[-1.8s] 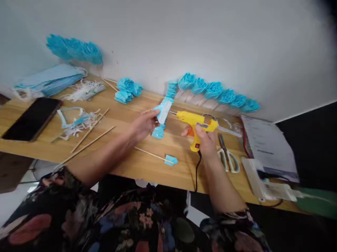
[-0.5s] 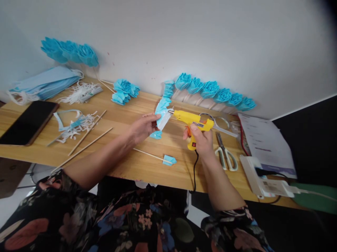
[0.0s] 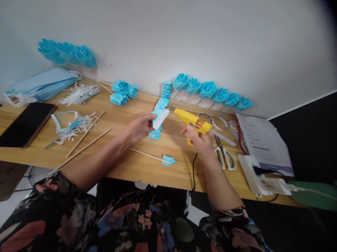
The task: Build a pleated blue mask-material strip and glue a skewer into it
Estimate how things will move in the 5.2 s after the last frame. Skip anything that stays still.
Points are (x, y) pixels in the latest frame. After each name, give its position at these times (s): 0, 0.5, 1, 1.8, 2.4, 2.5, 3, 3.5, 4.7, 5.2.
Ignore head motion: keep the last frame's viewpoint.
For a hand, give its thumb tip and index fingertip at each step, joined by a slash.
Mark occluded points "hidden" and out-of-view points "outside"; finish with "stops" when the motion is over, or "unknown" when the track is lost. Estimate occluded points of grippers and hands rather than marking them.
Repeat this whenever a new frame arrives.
yellow hot glue gun: (193, 122) (204, 115) (190, 124) (194, 126) stops
small blue and white mask-material piece: (160, 118) (161, 116) (162, 115) (164, 112) (164, 111) (165, 111) (164, 113) (166, 117) (161, 110) (162, 111)
left hand: (159, 115)/(160, 117) (159, 114)/(159, 114) (161, 114)/(159, 115) (161, 113)/(158, 116) (162, 114)/(157, 118) (163, 114)/(157, 118) (164, 114)/(159, 118) (163, 117)/(161, 112) (160, 115)/(153, 120) (164, 119)/(156, 123)
right hand: (186, 126)/(182, 135) (205, 110)/(198, 119) (187, 119)/(191, 132) (159, 122)/(160, 117) (159, 116)/(165, 118) (159, 116)/(164, 118) (161, 117)/(163, 118) (164, 118)/(165, 118) (176, 110)/(171, 102) (160, 118)/(165, 120)

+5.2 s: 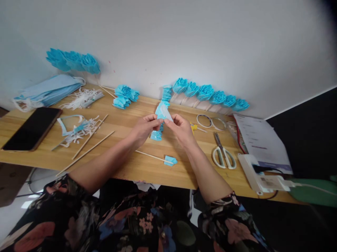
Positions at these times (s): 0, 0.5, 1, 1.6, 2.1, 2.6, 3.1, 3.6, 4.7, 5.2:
small blue and white mask-material piece: (164, 113) (163, 114) (167, 112) (165, 114) (164, 113) (164, 115) (164, 116) (168, 122) (171, 119) (169, 118)
left hand: (166, 120)/(158, 125) (166, 120)/(162, 121) (162, 113)/(158, 119) (165, 115)/(159, 124) (162, 117)/(157, 126) (160, 116)/(155, 124) (160, 116)/(153, 124) (164, 122)/(156, 129) (165, 124)/(161, 125) (168, 124)/(164, 124)
right hand: (162, 119)/(167, 121) (164, 120)/(170, 126) (166, 116)/(172, 123) (165, 118)/(171, 124) (163, 119)/(170, 125) (162, 121)/(167, 125) (173, 118)/(169, 110) (170, 122)/(171, 125) (171, 122)/(174, 124) (168, 123)/(170, 124)

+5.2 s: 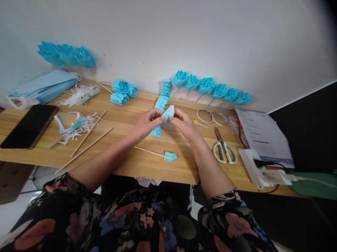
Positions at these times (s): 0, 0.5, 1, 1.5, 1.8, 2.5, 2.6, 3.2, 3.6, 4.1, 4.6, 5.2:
small blue and white mask-material piece: (168, 113) (165, 115) (165, 116) (167, 120) (168, 123) (168, 126) (167, 124) (164, 117) (164, 116) (165, 115) (165, 115) (167, 121)
left hand: (168, 119)/(163, 119) (163, 118)/(160, 120) (164, 119)/(160, 120) (165, 122)/(161, 123) (166, 124)/(162, 125) (165, 127)/(161, 127) (164, 125)/(161, 125) (163, 118)/(158, 120) (162, 117)/(158, 119) (164, 117)/(160, 118) (165, 117)/(160, 122) (164, 121)/(160, 127)
right hand: (167, 119)/(170, 119) (177, 107)/(169, 109) (170, 113)/(167, 117) (170, 115)/(172, 120) (170, 117)/(171, 121) (171, 118)/(171, 124) (173, 116)/(171, 117) (172, 115)/(170, 109) (175, 112)/(172, 115) (162, 124)/(167, 126) (162, 125)/(167, 127) (169, 121)/(170, 124)

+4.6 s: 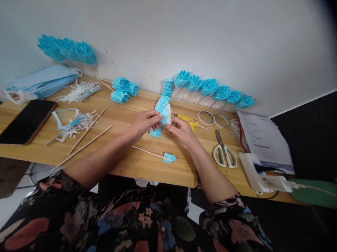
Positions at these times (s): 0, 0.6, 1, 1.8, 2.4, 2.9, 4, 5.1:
small blue and white mask-material piece: (166, 115) (168, 121) (169, 124) (170, 125) (168, 122) (169, 126) (166, 126) (163, 122)
left hand: (166, 118)/(160, 122) (164, 122)/(160, 127) (166, 124)/(162, 129) (169, 124)/(165, 126) (167, 122)/(161, 125) (168, 125)/(168, 124) (164, 120)/(163, 127) (163, 117)/(163, 122)
right hand: (162, 125)/(167, 127) (169, 122)/(171, 125) (167, 125)/(167, 124) (169, 125)/(168, 124) (176, 113)/(172, 113) (172, 116)/(172, 118) (172, 123)/(167, 122) (170, 124)/(163, 122)

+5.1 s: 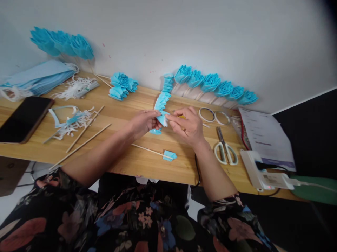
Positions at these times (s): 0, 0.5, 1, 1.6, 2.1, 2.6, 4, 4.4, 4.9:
small blue and white mask-material piece: (163, 119) (163, 118) (161, 117) (168, 121) (169, 117) (166, 118) (168, 119) (164, 123) (164, 124)
left hand: (163, 114)/(163, 119) (163, 107)/(163, 117) (162, 114)/(161, 118) (170, 120)/(170, 111) (169, 115)/(162, 119) (167, 115)/(160, 119) (166, 107)/(163, 120) (168, 121)/(163, 122) (166, 122)/(163, 123)
right hand: (170, 122)/(163, 119) (169, 122)/(164, 119) (182, 111)/(171, 107) (172, 117)/(169, 107) (174, 115)/(170, 107) (175, 114)/(173, 113) (172, 115)/(173, 120) (168, 118)/(170, 123) (171, 116)/(173, 123)

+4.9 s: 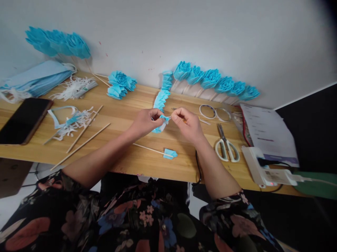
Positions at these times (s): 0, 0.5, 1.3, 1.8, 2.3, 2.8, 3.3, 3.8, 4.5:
small blue and white mask-material piece: (164, 122) (164, 114) (163, 114) (165, 113) (161, 125) (167, 136) stops
left hand: (165, 120)/(163, 121) (167, 112)/(165, 113) (166, 110)/(163, 112) (164, 111)/(164, 106) (158, 120)/(167, 118) (165, 120)/(172, 113) (165, 113)/(170, 111) (170, 118)/(169, 117) (73, 93)/(60, 108)
right hand: (170, 114)/(173, 121) (187, 104)/(182, 111) (170, 118)/(171, 98) (174, 115)/(174, 96) (174, 110)/(179, 107) (172, 110)/(177, 115) (177, 107)/(169, 108) (169, 116)/(162, 119) (173, 112)/(165, 112)

